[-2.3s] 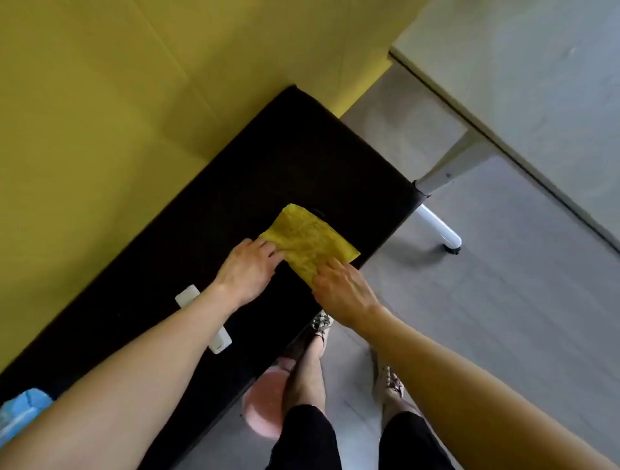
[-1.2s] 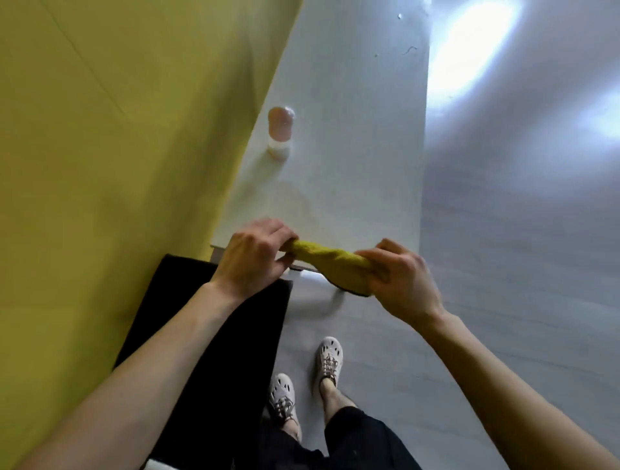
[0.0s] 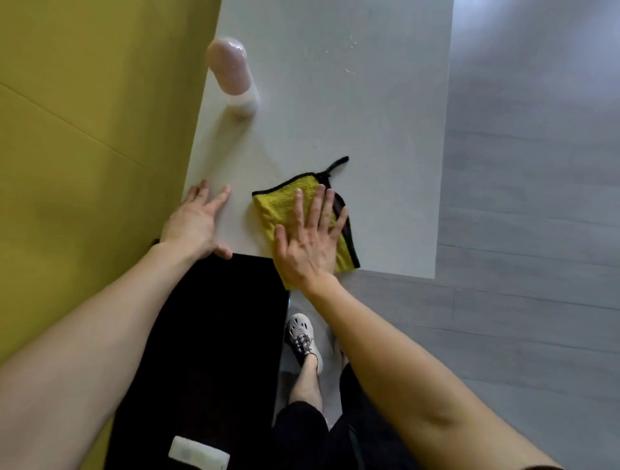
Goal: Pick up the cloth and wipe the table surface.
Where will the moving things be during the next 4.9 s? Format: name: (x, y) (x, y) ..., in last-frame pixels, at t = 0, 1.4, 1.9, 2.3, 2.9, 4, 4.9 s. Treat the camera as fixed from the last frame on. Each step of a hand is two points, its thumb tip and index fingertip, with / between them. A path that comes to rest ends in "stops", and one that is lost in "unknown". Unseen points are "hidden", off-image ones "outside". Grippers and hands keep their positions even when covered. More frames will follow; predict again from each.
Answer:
yellow cloth with black trim: (303, 225) (262, 186) (256, 189) (331, 210) (413, 211) (408, 161) (406, 238)
left hand: (237, 257)/(225, 179) (235, 246)/(217, 174) (232, 244)/(216, 175) (231, 248)/(213, 175) (325, 248)/(323, 163) (325, 250)/(323, 163) (288, 263)/(290, 185)
right hand: (281, 223)/(305, 188) (234, 198)/(237, 159) (225, 199)/(230, 159) (302, 215)/(323, 173) (383, 212)/(403, 175) (380, 163)/(398, 126) (370, 243)/(393, 201)

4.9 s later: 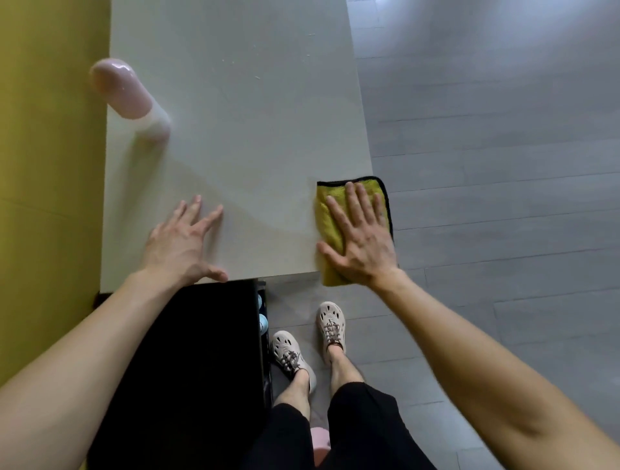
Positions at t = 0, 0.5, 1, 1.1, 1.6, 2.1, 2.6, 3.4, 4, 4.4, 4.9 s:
yellow cloth with black trim: (353, 229) (338, 236) (240, 237) (168, 244) (151, 254) (133, 258) (120, 247) (218, 205) (227, 165) (202, 138) (145, 141)
pink and white bottle: (132, 100) (132, 100) (132, 100) (132, 100) (132, 100) (132, 100) (132, 100) (132, 100) (118, 200) (140, 217) (140, 217)
left hand: (237, 282)/(222, 200) (203, 271)/(196, 208) (103, 294)/(109, 261) (110, 286)/(122, 271) (62, 292)/(107, 287) (43, 289)/(83, 280) (54, 286)/(87, 278) (142, 176)/(92, 151) (146, 216)/(96, 179) (142, 262)/(107, 216) (151, 266)/(103, 218)
right hand: (319, 241)/(332, 195) (299, 249)/(319, 207) (217, 283)/(213, 226) (143, 292)/(137, 237) (133, 293)/(117, 248) (107, 301)/(103, 249) (96, 286)/(84, 243) (195, 230)/(192, 183) (206, 188)/(195, 148) (178, 162)/(172, 120) (129, 168)/(103, 136)

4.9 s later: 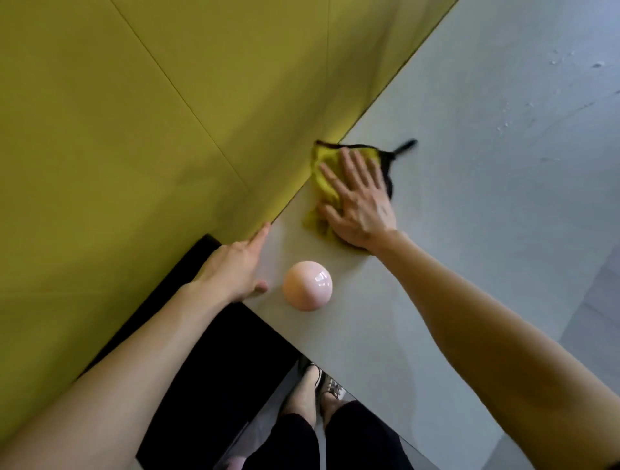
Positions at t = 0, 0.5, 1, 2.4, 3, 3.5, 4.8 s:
yellow cloth with black trim: (349, 190) (310, 205) (332, 188) (502, 241) (511, 251) (579, 189) (493, 171)
left hand: (267, 282)/(266, 217) (269, 288)/(265, 222) (270, 288)/(267, 216) (367, 257)/(406, 175) (444, 272)/(416, 176) (440, 273)/(410, 177) (445, 269)/(412, 168)
right hand: (320, 202)/(322, 161) (299, 228)/(284, 194) (325, 204)/(316, 170) (460, 241)/(488, 215) (471, 263)/(490, 217) (540, 196)/(556, 160) (474, 203)/(457, 168)

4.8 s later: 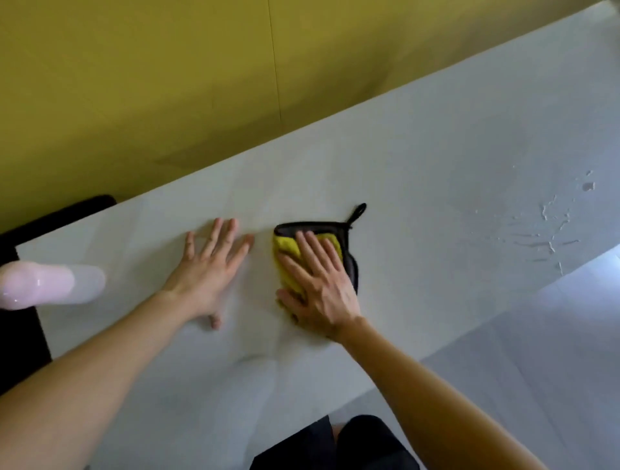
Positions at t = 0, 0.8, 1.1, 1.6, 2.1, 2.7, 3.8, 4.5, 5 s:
yellow cloth with black trim: (315, 264) (319, 193) (302, 187) (311, 153) (352, 138) (345, 142) (354, 185) (401, 291) (458, 307)
left hand: (225, 331)/(244, 226) (267, 286)/(232, 199) (275, 277)/(225, 196) (276, 276)/(226, 192) (275, 276)/(225, 191) (276, 275)/(224, 193) (240, 331)/(179, 258) (263, 364)/(240, 327) (268, 397)/(245, 343)
right hand: (281, 284)/(285, 245) (301, 203)/(286, 180) (274, 205)/(265, 168) (281, 169)/(285, 132) (325, 143)/(334, 116) (315, 147)/(322, 120) (333, 190)/(336, 167) (370, 292)/(373, 264) (424, 306)/(440, 276)

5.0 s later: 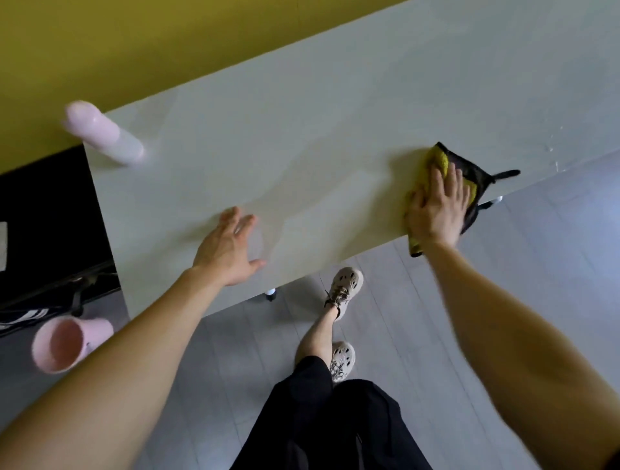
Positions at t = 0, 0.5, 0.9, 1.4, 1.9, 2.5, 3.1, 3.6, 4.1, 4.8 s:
yellow cloth with black trim: (446, 194) (466, 167) (463, 155) (472, 130) (466, 122) (458, 110) (420, 101) (406, 74) (378, 43) (376, 34)
left hand: (265, 257)/(249, 213) (369, 144)/(357, 151) (421, 193)/(408, 108) (418, 194)/(402, 115) (416, 193)/(388, 119) (412, 192)/(402, 109) (393, 135)/(348, 66) (391, 136)/(344, 75) stops
right hand: (412, 191)/(431, 169) (442, 164)/(460, 137) (437, 170)/(450, 138) (436, 141)/(442, 120) (445, 140)/(437, 119) (437, 134)/(427, 108) (413, 129)/(394, 107) (397, 102)/(382, 78) (361, 67)/(348, 46) (367, 48)/(352, 30)

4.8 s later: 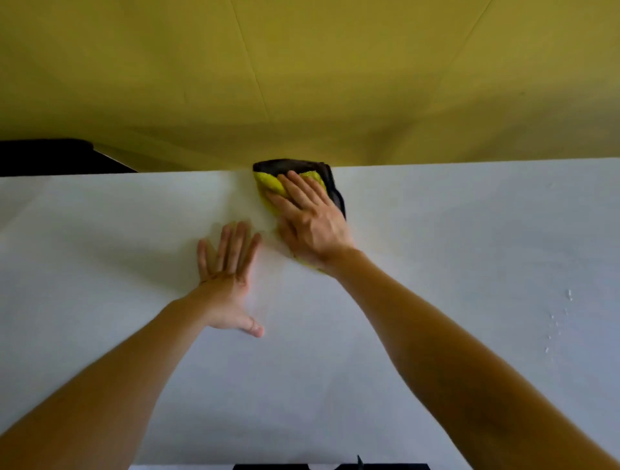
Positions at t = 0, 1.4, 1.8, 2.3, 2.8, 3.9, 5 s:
yellow cloth with black trim: (302, 199) (430, 250) (384, 273) (377, 293) (397, 366) (512, 215) (526, 208)
left hand: (268, 333)/(247, 232) (268, 334)/(251, 230) (268, 331)/(256, 233) (311, 336)/(333, 304) (396, 373)/(380, 333) (373, 244)/(373, 210) (380, 247)/(373, 209)
right hand: (284, 214)/(275, 184) (400, 260)/(407, 228) (355, 326)/(371, 320) (380, 339)/(388, 346) (436, 361)/(442, 365) (481, 201)/(517, 176) (487, 203)/(523, 171)

